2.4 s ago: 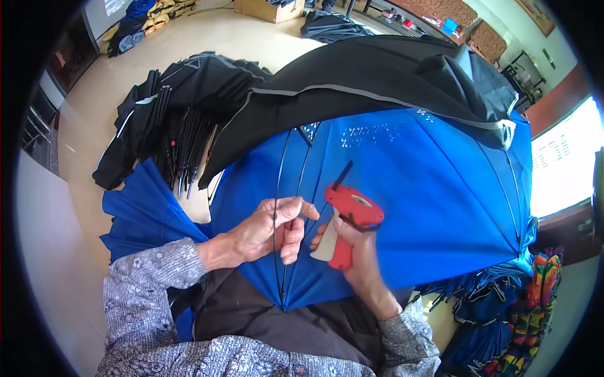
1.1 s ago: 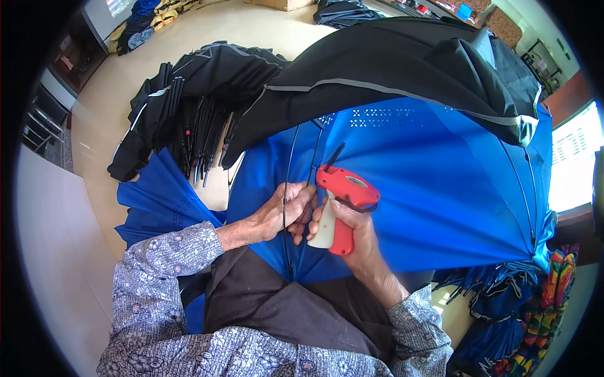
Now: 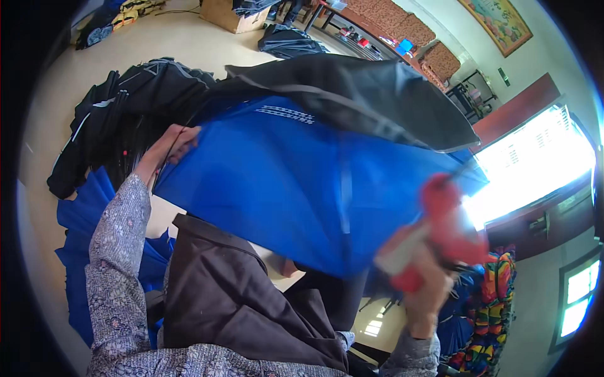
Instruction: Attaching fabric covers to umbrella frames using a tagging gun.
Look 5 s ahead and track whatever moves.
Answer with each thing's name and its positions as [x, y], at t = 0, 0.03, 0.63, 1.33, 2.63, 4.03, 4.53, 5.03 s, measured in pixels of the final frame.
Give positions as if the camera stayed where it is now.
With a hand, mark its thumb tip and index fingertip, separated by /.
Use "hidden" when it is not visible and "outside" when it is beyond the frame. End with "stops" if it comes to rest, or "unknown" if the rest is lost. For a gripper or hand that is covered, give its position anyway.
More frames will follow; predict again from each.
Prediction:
red tagging gun: [439, 234] [416, 230] [275, 264] [289, 263] [289, 169] [287, 163] [288, 163] [295, 159]
blue and black double-layer umbrella: [326, 151] [319, 149] [317, 173] [317, 160] [320, 166] [321, 173] [319, 175] [323, 168]
left hand: [194, 126]/[192, 148] [185, 123]/[184, 144] [227, 199]/[236, 173] [245, 129]/[252, 144] [263, 152]/[264, 154] [263, 154]/[262, 165] [261, 154]/[257, 153] [270, 153]/[270, 151]
right hand: [401, 253]/[401, 236] [386, 246]/[387, 232] [264, 267]/[259, 268] [278, 272]/[275, 268] [285, 159]/[279, 161] [282, 158]/[276, 157] [281, 158]/[276, 157] [284, 157]/[281, 158]

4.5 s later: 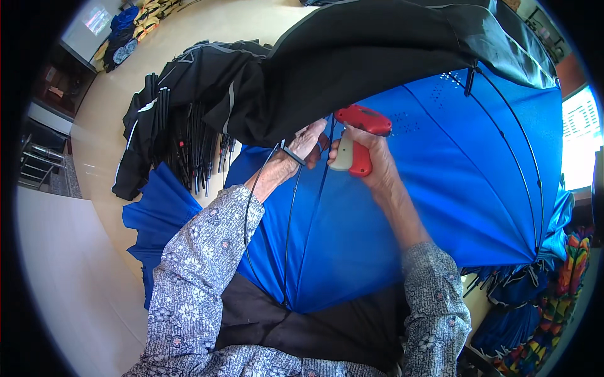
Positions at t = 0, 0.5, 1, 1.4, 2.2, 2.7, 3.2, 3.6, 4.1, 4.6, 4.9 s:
red tagging gun: [361, 130] [369, 123] [369, 218] [363, 211] [351, 213] [350, 215] [357, 212] [397, 245] [422, 233] [417, 280] [503, 318]
blue and black double-layer umbrella: [404, 139] [408, 131] [402, 133] [398, 137] [403, 139] [400, 141] [397, 137] [402, 136] [423, 131] [431, 137] [427, 110]
left hand: [325, 122]/[323, 118] [336, 119]/[337, 114] [314, 202]/[335, 215] [319, 193]/[328, 210] [315, 195]/[317, 214] [315, 194]/[320, 217] [320, 204]/[324, 226] [348, 226]/[340, 242] [362, 195]/[344, 211] [334, 172]/[321, 193] [276, 97]/[282, 121]
right hand: [349, 125]/[344, 123] [354, 123]/[352, 123] [355, 218]/[350, 209] [345, 212]/[346, 207] [346, 211]/[330, 213] [346, 213]/[329, 214] [348, 215]/[338, 215] [391, 246]/[377, 236] [433, 238]/[404, 219] [424, 288]/[401, 274] [483, 361]/[456, 304]

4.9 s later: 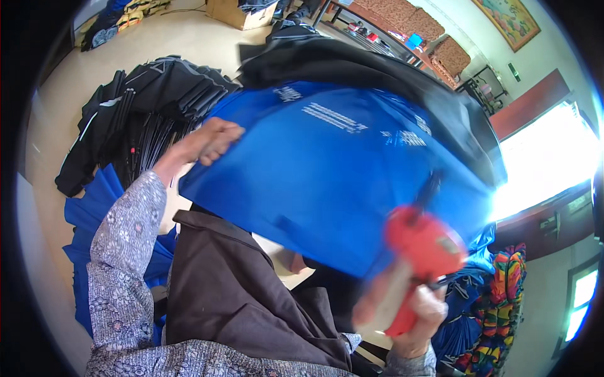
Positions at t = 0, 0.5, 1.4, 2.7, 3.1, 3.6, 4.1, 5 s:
red tagging gun: [418, 256] [268, 266] [280, 261] [291, 156] [289, 156] [287, 156] [292, 148] [287, 209]
blue and black double-layer umbrella: [349, 146] [340, 161] [332, 161] [323, 153] [325, 158] [323, 159] [323, 159] [318, 158]
left hand: [239, 123]/[237, 144] [189, 107]/[190, 102] [222, 149]/[223, 159] [267, 140]/[265, 159] [263, 142]/[260, 142] [259, 139]/[258, 159] [262, 146]/[259, 142] [243, 192]/[254, 209]
right hand: [417, 287]/[379, 259] [262, 269]/[255, 268] [271, 266]/[262, 270] [284, 150]/[283, 150] [288, 148]/[280, 148] [289, 148]/[278, 146] [280, 145]/[278, 147] [277, 210]/[270, 207]

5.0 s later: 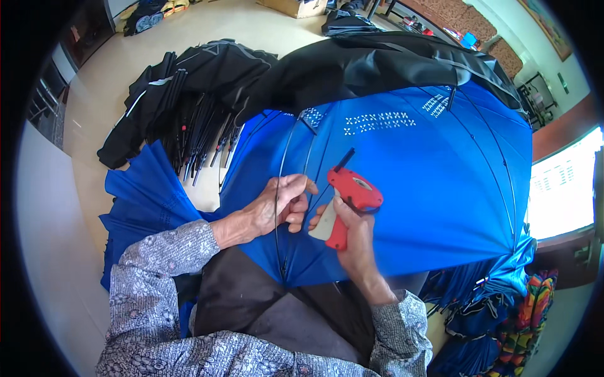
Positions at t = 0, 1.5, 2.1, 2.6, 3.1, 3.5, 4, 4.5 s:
red tagging gun: [349, 200] [348, 205] [444, 241] [356, 225] [341, 247] [378, 182] [366, 169] [355, 172]
blue and black double-layer umbrella: [382, 151] [385, 154] [396, 151] [394, 174] [405, 183] [377, 183] [373, 200] [378, 202]
left hand: [305, 177]/[314, 196] [318, 187]/[315, 207] [314, 124]/[307, 150] [219, 105]/[218, 112] [338, 110]/[340, 120] [348, 135]/[346, 144] [346, 138]/[346, 143] [342, 148]/[345, 150]
right hand: [339, 199]/[331, 195] [341, 208]/[332, 207] [448, 256]/[425, 246] [344, 226]/[333, 222] [329, 249]/[319, 246] [371, 174]/[368, 176] [364, 157]/[364, 152] [353, 159]/[348, 153]

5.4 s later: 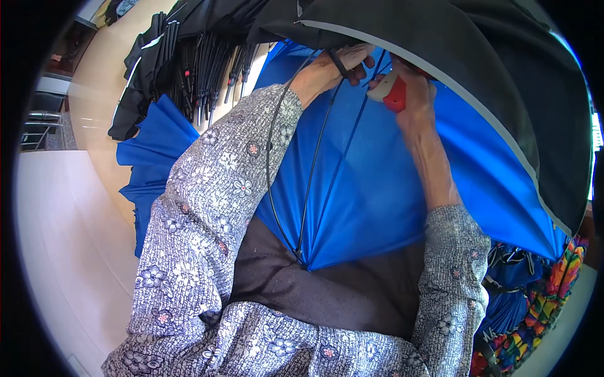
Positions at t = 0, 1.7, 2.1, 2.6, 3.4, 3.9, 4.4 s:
red tagging gun: [394, 87] [406, 78] [434, 129] [405, 137] [399, 134] [395, 129] [411, 132]
blue and black double-layer umbrella: [420, 118] [426, 94] [446, 80] [442, 75] [438, 75] [447, 75] [481, 90]
left hand: [370, 49]/[376, 53] [379, 29]/[376, 38] [356, 109]/[369, 141] [358, 103]/[357, 133] [355, 107]/[350, 138] [354, 114]/[352, 146] [364, 107]/[348, 137]
right hand: [393, 57]/[393, 56] [408, 48]/[398, 47] [428, 125]/[413, 119] [389, 132]/[380, 132] [395, 133]/[376, 131] [383, 127]/[371, 129] [395, 135]/[389, 133]

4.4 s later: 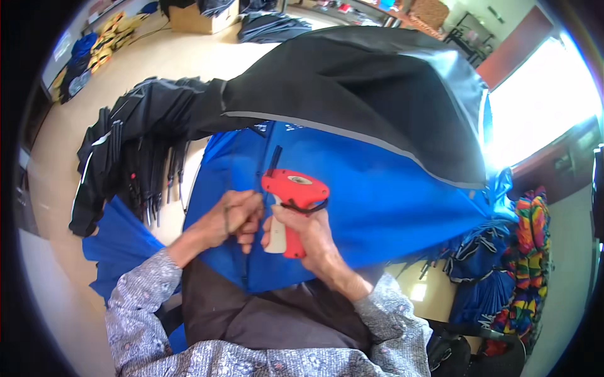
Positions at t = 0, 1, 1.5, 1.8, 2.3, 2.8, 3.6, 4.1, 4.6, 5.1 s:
red tagging gun: [293, 201] [281, 269] [285, 262] [293, 265] [307, 228] [313, 186] [298, 143] stops
blue and black double-layer umbrella: [344, 146] [321, 141] [303, 143] [285, 144] [318, 132] [306, 138] [325, 151] stops
left hand: [261, 193]/[257, 217] [205, 235]/[212, 200] [216, 245]/[220, 222] [143, 158]/[154, 141] [230, 142]/[235, 155] [254, 130]/[262, 140] [270, 130]/[272, 136] [270, 132]/[271, 132] [269, 134]/[270, 136] [267, 135]/[268, 131]
right hand: [280, 207]/[279, 206] [272, 301]/[262, 283] [273, 295]/[265, 276] [279, 300]/[270, 278] [297, 239]/[290, 233] [301, 184]/[301, 187] [290, 134]/[287, 133] [285, 136]/[286, 134] [287, 136]/[285, 135] [288, 132]/[282, 131]

